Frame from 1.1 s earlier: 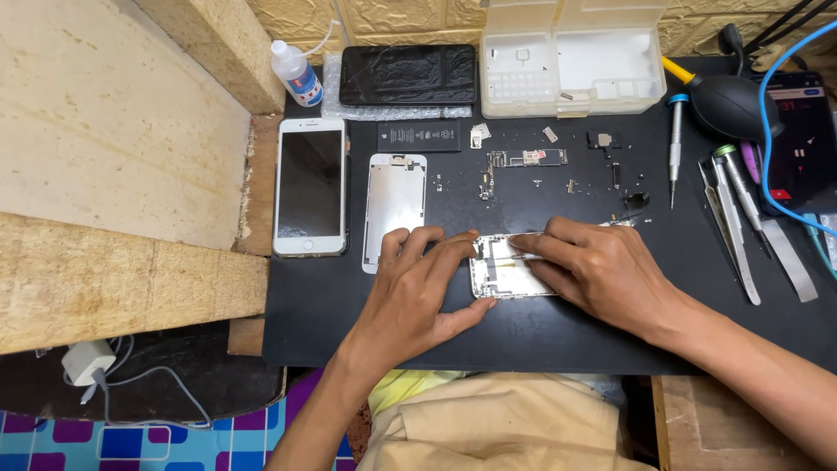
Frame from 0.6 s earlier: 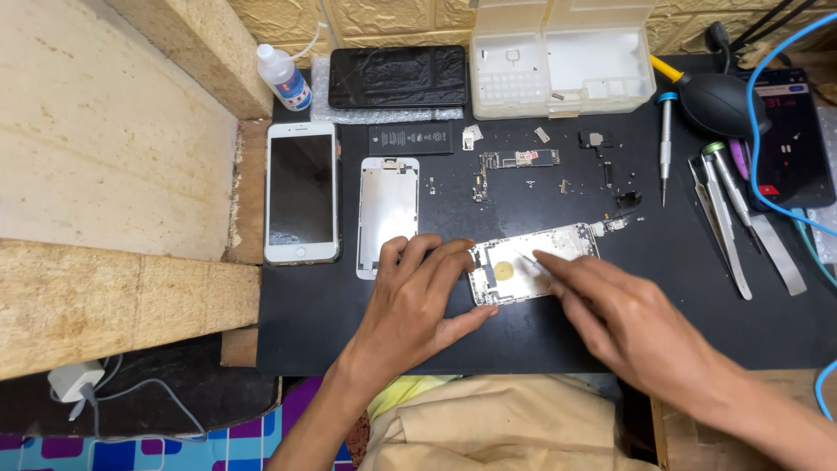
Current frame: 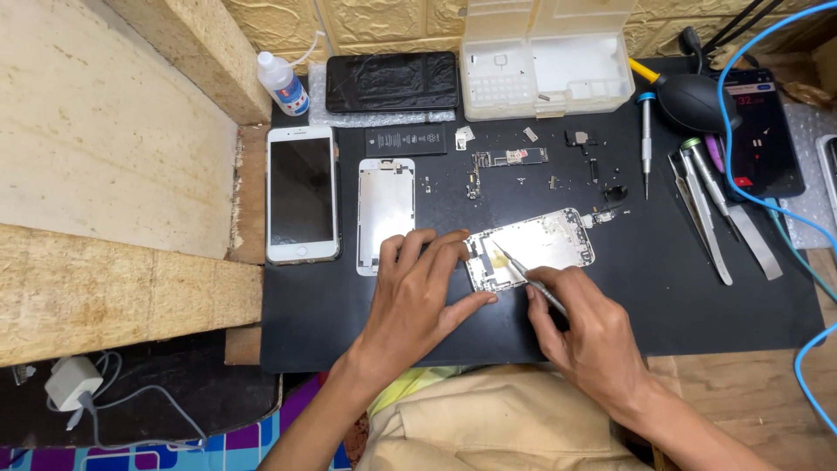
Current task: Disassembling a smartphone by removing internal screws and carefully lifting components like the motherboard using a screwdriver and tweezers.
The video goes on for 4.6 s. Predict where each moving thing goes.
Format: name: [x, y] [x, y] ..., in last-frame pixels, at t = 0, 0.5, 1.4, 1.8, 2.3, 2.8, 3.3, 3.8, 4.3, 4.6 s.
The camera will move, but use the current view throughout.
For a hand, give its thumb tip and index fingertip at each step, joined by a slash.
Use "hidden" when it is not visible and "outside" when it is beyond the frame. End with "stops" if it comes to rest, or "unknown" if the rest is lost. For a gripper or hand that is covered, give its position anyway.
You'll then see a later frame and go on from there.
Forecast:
thin metal blade tool: [523, 271] [512, 262] [510, 258] [508, 257] [504, 258] [496, 252] [501, 257] stops
right hand: [535, 294]/[531, 280] [519, 277]/[514, 268] [518, 275]/[515, 268] [517, 275]/[515, 269] [518, 275]/[509, 265] [509, 283]/[508, 276] [508, 281]/[505, 256] [512, 280]/[508, 255] stops

